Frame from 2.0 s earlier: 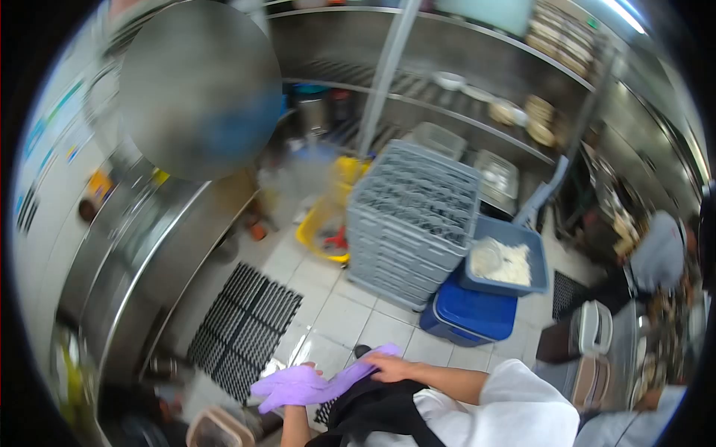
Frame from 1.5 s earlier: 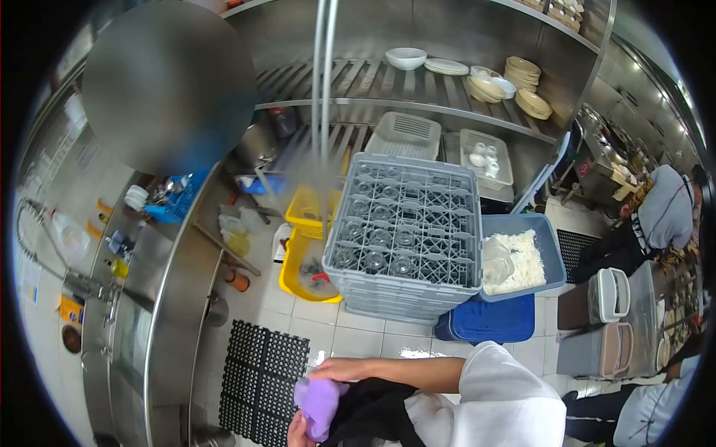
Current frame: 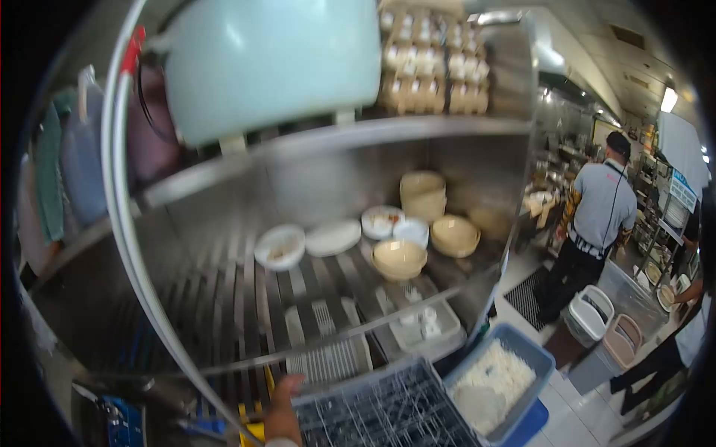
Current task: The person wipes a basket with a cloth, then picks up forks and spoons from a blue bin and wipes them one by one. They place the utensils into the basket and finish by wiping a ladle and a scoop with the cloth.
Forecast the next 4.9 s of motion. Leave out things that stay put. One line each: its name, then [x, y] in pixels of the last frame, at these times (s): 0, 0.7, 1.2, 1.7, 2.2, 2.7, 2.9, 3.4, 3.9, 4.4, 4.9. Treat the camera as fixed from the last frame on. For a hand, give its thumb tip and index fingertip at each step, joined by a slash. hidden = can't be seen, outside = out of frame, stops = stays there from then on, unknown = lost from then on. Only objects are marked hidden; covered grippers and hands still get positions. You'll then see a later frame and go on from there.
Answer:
purple cloth: hidden outside outside [427, 446] outside outside outside hidden hidden outside outside
white perforated plastic basket: [327, 344] [344, 362] [406, 431] outside [416, 446] [373, 433] stops
left hand: [304, 371]/[301, 371] [302, 376]/[307, 371] outside outside outside outside outside unknown
right hand: outside/[449, 443] outside [514, 444]/[508, 422] [398, 441]/[402, 423] [383, 434]/[380, 417] outside outside unknown

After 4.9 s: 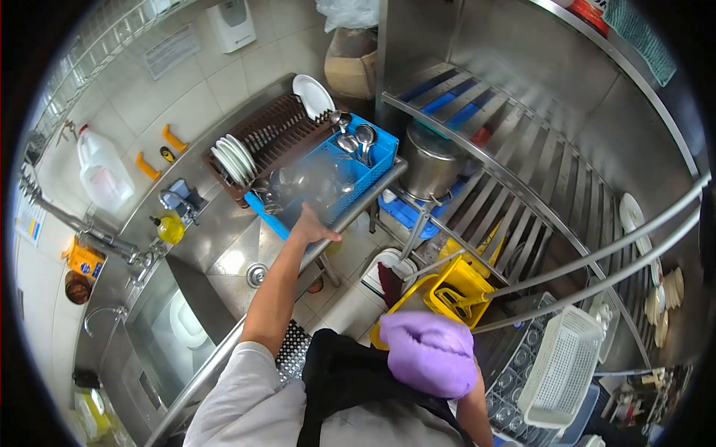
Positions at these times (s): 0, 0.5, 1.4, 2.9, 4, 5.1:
purple cloth: [428, 352] [364, 350] [374, 431] outside [521, 430] [528, 427]
bunch of metal forks: [313, 192] [312, 192] [435, 407] [502, 417] [500, 402] [506, 401]
left hand: [342, 229]/[309, 200] [313, 188]/[311, 182] [431, 445]/outside [514, 440]/[505, 441] [519, 429]/[513, 430] [525, 430]/[519, 432]
right hand: [414, 352]/[401, 336] [367, 359]/[365, 345] [390, 431]/[393, 420] [528, 443]/[524, 437] [536, 423]/[533, 418] [547, 420]/[547, 416]

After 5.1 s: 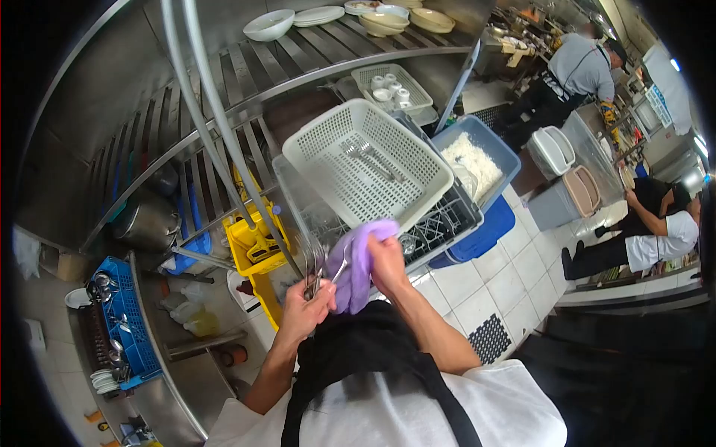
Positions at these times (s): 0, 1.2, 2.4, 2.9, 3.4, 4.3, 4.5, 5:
purple cloth: [356, 264] [356, 259] [359, 270] [373, 296] [393, 336] [376, 270] [392, 260] [369, 258]
bunch of metal forks: [313, 274] [311, 276] [334, 281] [320, 252] hidden hidden hidden [338, 272]
left hand: [331, 283]/[333, 289] [323, 280]/[327, 285] [336, 282]/[341, 289] [308, 273]/[310, 270] [406, 266]/[399, 254] [382, 262]/[378, 254] [357, 265]/[353, 260] [340, 290]/[339, 295]
right hand: [365, 234]/[359, 230] [364, 236]/[352, 236] [357, 254]/[339, 261] [388, 297]/[365, 282] [383, 318]/[378, 321] [374, 266]/[360, 270] [401, 216]/[387, 218] [366, 261]/[356, 254]

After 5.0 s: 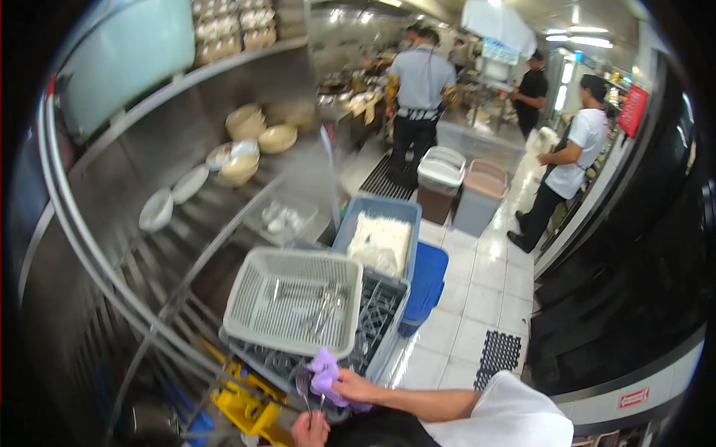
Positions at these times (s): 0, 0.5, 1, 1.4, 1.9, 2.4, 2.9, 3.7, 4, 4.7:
purple cloth: [327, 378] [333, 393] [328, 381] [337, 376] [340, 389] [342, 409] [339, 388] outside outside outside
metal fork: hidden hidden [297, 404] [320, 404] [331, 411] [336, 429] hidden hidden hidden hidden
left hand: [319, 413]/[322, 416] [321, 411]/[327, 419] [302, 419]/[313, 416] [321, 421]/[333, 421] [333, 413]/[347, 418] [336, 431]/[344, 435] outside unknown
right hand: [325, 381]/[316, 380] [326, 372]/[319, 376] [328, 354]/[318, 357] [339, 352]/[328, 353] [337, 382]/[328, 389] [343, 410]/[339, 418] [328, 352]/[317, 357] outside outside outside

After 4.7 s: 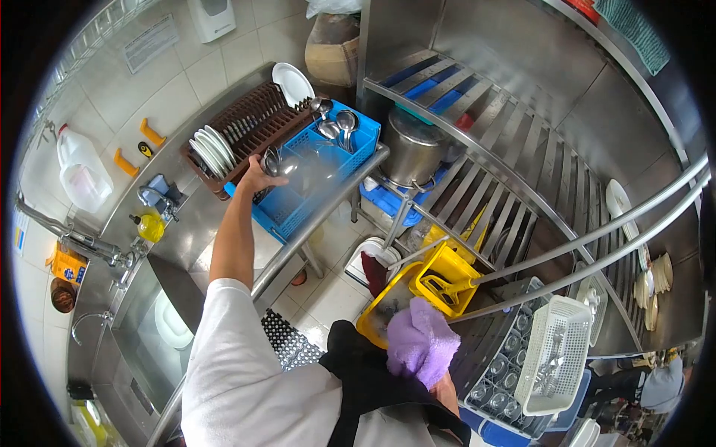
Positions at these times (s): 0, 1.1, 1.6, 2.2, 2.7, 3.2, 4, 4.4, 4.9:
purple cloth: [421, 342] [417, 317] [465, 371] [477, 410] [506, 415] [471, 403] [500, 443] [534, 436] [511, 441]
bunch of metal spoons: [273, 165] [408, 271] [430, 344] [450, 384] [458, 380] [447, 367] [446, 353] [482, 391] [486, 423]
left hand: [290, 182]/[266, 152] [411, 259]/[402, 241] [449, 367]/[450, 371] [470, 412]/[469, 412] [478, 410]/[470, 411] [464, 396]/[459, 396] [467, 379]/[466, 372] [506, 419]/[507, 413] outside
right hand: [413, 333]/[403, 325] [408, 312]/[418, 289] [480, 363]/[478, 352] [495, 400]/[497, 389] [523, 410]/[522, 400] [476, 392]/[467, 388] [520, 439]/[522, 432] [555, 430]/[547, 422] [525, 432]/[523, 423]

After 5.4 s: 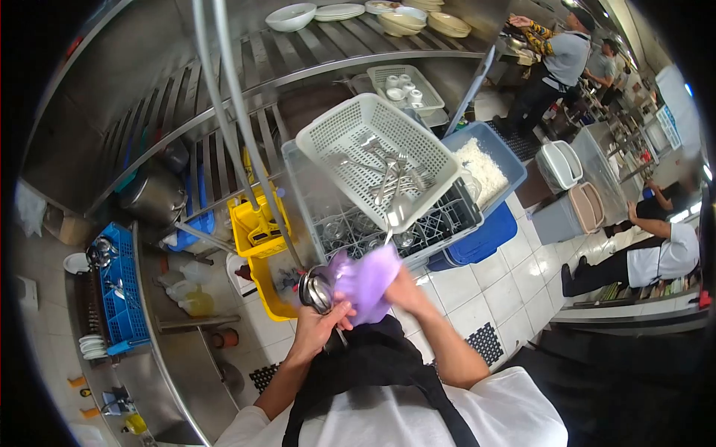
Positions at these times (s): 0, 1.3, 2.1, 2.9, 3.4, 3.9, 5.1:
purple cloth: [365, 284] [367, 242] [342, 261] [357, 250] [368, 228] [346, 252] [344, 275]
bunch of metal spoons: [318, 295] [312, 275] [321, 276] [305, 278] [294, 281] [307, 275] [311, 279]
left hand: [345, 300]/[344, 296] [338, 278]/[342, 283] [333, 282]/[333, 274] [323, 281]/[326, 285] [305, 282]/[314, 280] [329, 276]/[329, 273] [327, 284]/[332, 288]
right hand: [370, 268]/[365, 258] [371, 217]/[349, 221] [335, 268]/[334, 242] [359, 227]/[347, 229] [363, 195]/[358, 194] [340, 241]/[338, 234] [342, 267]/[332, 259]

